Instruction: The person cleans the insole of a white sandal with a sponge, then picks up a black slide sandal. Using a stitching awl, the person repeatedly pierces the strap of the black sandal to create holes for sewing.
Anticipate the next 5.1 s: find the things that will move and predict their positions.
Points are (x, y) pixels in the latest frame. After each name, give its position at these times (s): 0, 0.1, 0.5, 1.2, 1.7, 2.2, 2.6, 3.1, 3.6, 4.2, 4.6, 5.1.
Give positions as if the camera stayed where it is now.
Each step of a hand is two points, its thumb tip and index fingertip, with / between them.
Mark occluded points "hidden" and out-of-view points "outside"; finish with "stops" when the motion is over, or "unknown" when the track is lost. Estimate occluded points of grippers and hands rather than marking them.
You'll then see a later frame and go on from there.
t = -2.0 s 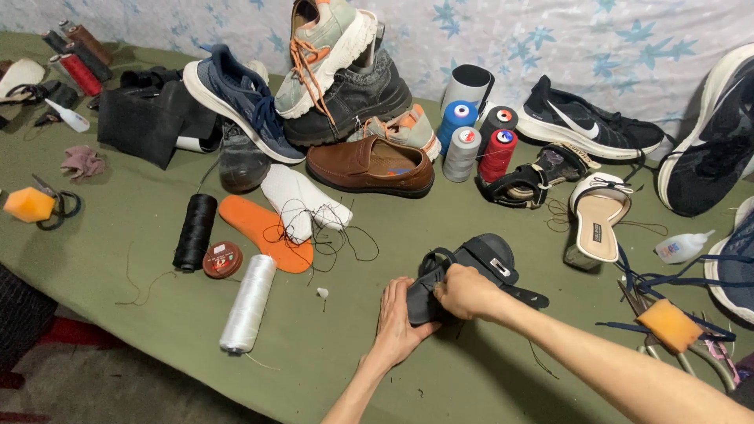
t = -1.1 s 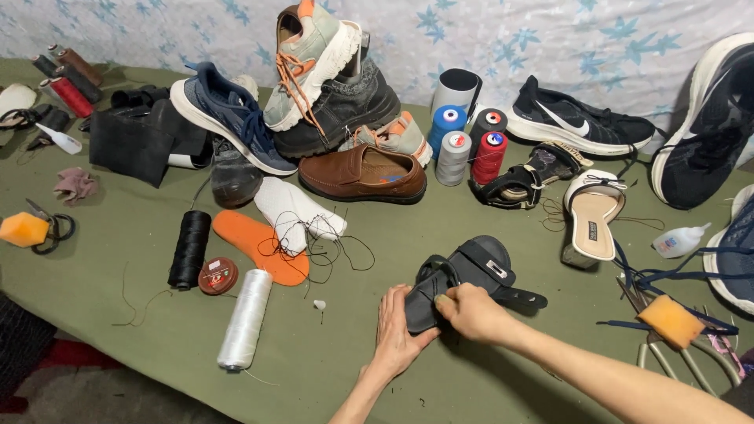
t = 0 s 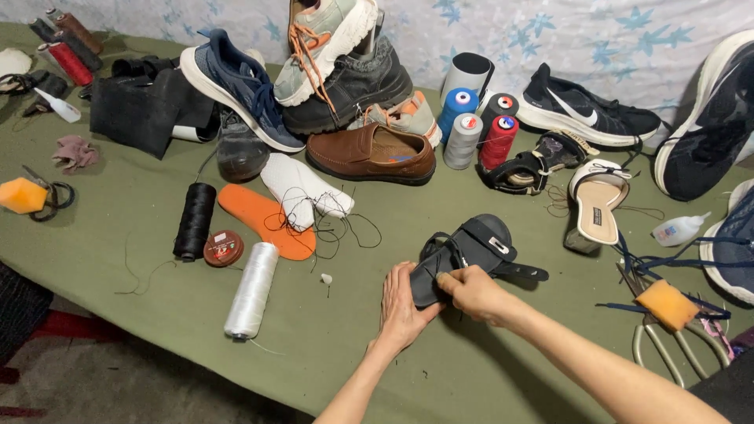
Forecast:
black slide sandal: (464, 256) (465, 256) (474, 266) (478, 266) (484, 270) (483, 271) (483, 271) (483, 270) (479, 265) (484, 265) stops
wooden-handled stitching awl: (445, 280) (439, 288) (462, 313) (466, 318) (470, 323) (470, 324) (469, 323) (467, 322) (459, 310) (462, 306) (465, 308) (468, 307)
left hand: (440, 303)/(418, 267) (440, 310)/(419, 270) (441, 311)/(431, 277) (440, 298)/(429, 282) (446, 302)/(432, 283) (446, 303)/(431, 287) (447, 302)/(432, 285) (446, 301)/(431, 286) (438, 285)/(424, 282) (441, 279)/(425, 279) (444, 278)/(427, 277) (444, 275)/(426, 273)
right hand: (438, 275)/(451, 293) (443, 278)/(438, 292) (462, 322)/(472, 339) (459, 328)/(476, 343) (475, 328)/(480, 348) (469, 336)/(483, 341) (468, 334)/(480, 335) (465, 333)/(477, 332) (462, 313)/(465, 333) (458, 317)/(471, 337) (462, 319)/(468, 341) (474, 310)/(474, 330)

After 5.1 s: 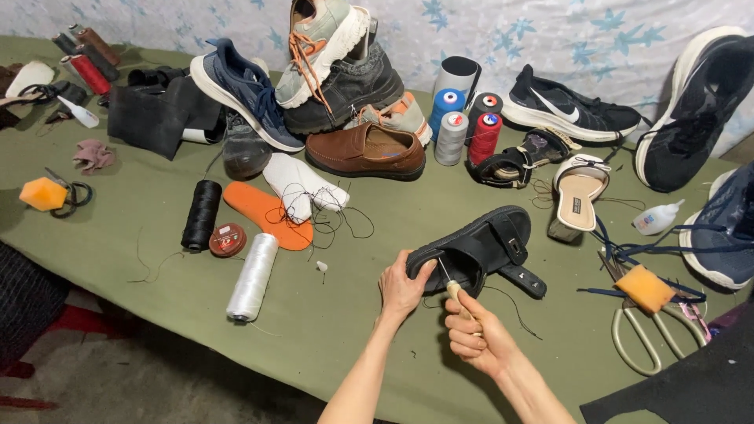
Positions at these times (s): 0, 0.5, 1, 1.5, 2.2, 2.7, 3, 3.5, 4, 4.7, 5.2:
black slide sandal: (474, 250) (433, 220) (463, 236) (440, 230) (425, 222) (455, 228) (474, 236) (472, 253) stops
wooden-handled stitching awl: (454, 290) (503, 297) (517, 303) (515, 303) (513, 301) (534, 295) (495, 287) (614, 272) (480, 268) (468, 253) (471, 268)
left hand: (432, 261)/(416, 261) (403, 237)/(396, 239) (438, 272)/(425, 256) (424, 259)/(415, 250) (424, 268)/(409, 252) (415, 265)/(417, 246) (421, 272)/(425, 247) (439, 272)/(438, 258) (436, 267)/(431, 252) (423, 246)/(432, 252) (415, 245)/(426, 257)
right hand: (460, 293)/(459, 310) (497, 308)/(509, 322) (507, 310)/(513, 320) (504, 308)/(511, 316) (504, 309)/(512, 317) (520, 297)/(514, 305) (487, 288)/(471, 288) (600, 283)/(602, 289) (486, 284)/(484, 265) (476, 271)/(468, 254) (481, 282)/(473, 267)

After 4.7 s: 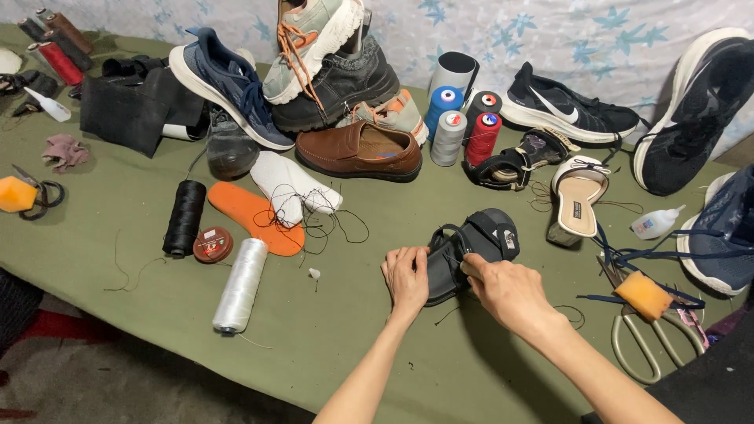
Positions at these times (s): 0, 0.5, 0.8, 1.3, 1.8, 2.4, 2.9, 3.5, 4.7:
wooden-handled stitching awl: (468, 259) (472, 276) (480, 277) (485, 286) (478, 284) (483, 285) (492, 279) (485, 268) (482, 269)
black stitching thread: (573, 312) (573, 312) (573, 312) (573, 312) (472, 290) (508, 407) (480, 371) (487, 368) (495, 382)
left hand: (421, 251)/(430, 256) (413, 249)/(424, 261) (413, 249)/(424, 262) (455, 266)/(443, 268) (431, 266)/(431, 265) (463, 410)/(463, 377) (434, 255)/(443, 251) (438, 252)/(444, 253) (445, 260)/(447, 259)
right hand: (477, 278)/(468, 260) (482, 291)/(474, 274) (490, 291)/(486, 275) (487, 300)/(493, 289) (486, 298)/(491, 288) (492, 291)/(496, 298) (497, 287)/(498, 279) (496, 275)/(498, 283) (496, 280)/(496, 285)

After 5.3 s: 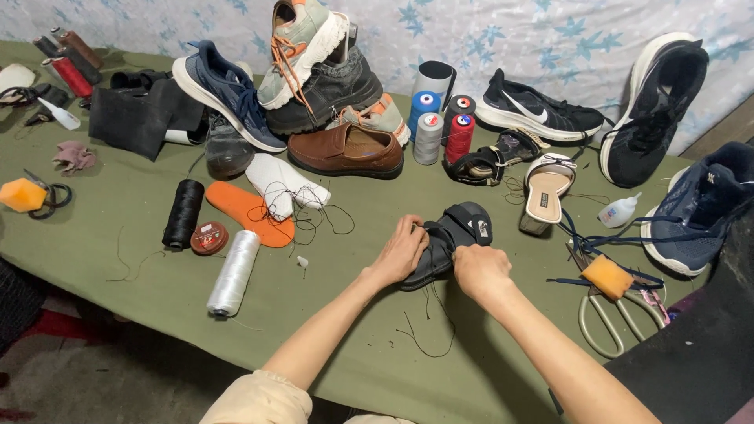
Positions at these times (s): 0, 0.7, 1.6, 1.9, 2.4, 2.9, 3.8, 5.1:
wooden-handled stitching awl: hidden hidden hidden hidden hidden hidden (457, 262) (442, 254)
black stitching thread: (447, 331) (444, 335) (399, 309) (357, 273) (376, 274) (372, 276) (317, 344) (317, 344)
left hand: (427, 242)/(420, 246) (420, 252)/(412, 257) (382, 280)/(388, 267) (322, 294)/(313, 311) (353, 290)/(342, 314) (340, 287)/(332, 317) (406, 259)/(398, 254) (415, 258)/(410, 246)
right hand: (470, 264)/(470, 271) (473, 269)/(473, 276) (471, 270)/(471, 277) (471, 267)/(470, 276) (479, 284)/(465, 279) (479, 280)/(465, 276) (471, 271)/(474, 271) (451, 260)/(444, 248)

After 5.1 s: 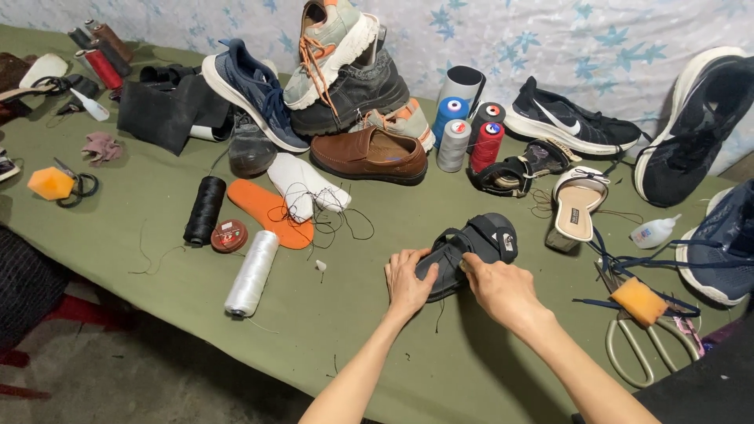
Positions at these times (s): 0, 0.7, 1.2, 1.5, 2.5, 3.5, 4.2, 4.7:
black slide sandal: (464, 252) (465, 251) (465, 250) (465, 248) (468, 250) (470, 251) (469, 248) (488, 253)
wooden-handled stitching awl: (464, 265) (463, 260) (466, 261) (459, 253) (464, 250) (459, 256) (462, 257) (481, 298)
left hand: (435, 266)/(430, 254) (436, 267)/(431, 254) (437, 267)/(432, 254) (437, 267)/(432, 256) (436, 262)/(433, 256) (436, 264)/(432, 257) (436, 262)/(431, 256) (451, 275)/(450, 263)
right hand: (474, 272)/(467, 259) (474, 268)/(462, 258) (475, 272)/(469, 255) (468, 263)/(467, 259) (462, 248)/(463, 255) (458, 261)/(467, 265) (460, 253)/(453, 262) (476, 306)/(485, 307)

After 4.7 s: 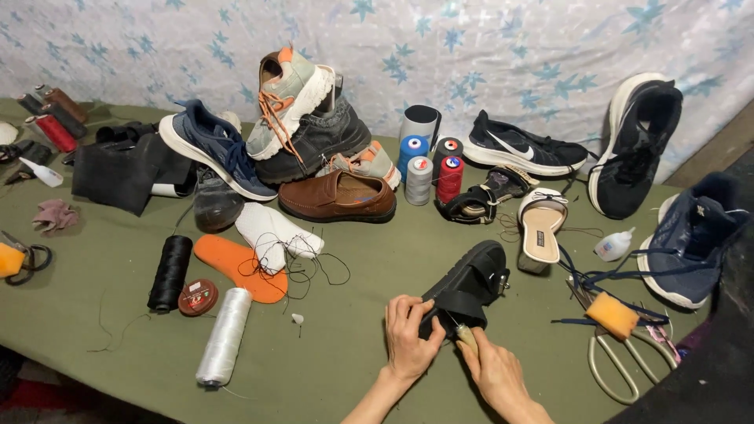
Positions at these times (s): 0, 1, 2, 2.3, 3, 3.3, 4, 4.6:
black slide sandal: (467, 289) (459, 290) (478, 304) (485, 313) (485, 312) (488, 315) (491, 317) (464, 293)
wooden-handled stitching awl: (465, 336) (451, 313) (458, 315) (464, 318) (468, 323) (466, 330) (469, 332) (549, 343)
left hand: (431, 318)/(430, 307) (420, 290)/(422, 289) (443, 290)/(440, 285) (447, 294)/(445, 289) (449, 296)/(447, 291) (450, 298)/(448, 291) (453, 299)/(451, 293) (401, 280)/(391, 262)
right hand: (462, 345)/(471, 344) (448, 317)/(458, 332) (465, 313)/(472, 330) (469, 317)/(480, 338) (478, 325)/(485, 341) (463, 322)/(473, 362) (465, 327)/(471, 367) (540, 353)/(530, 378)

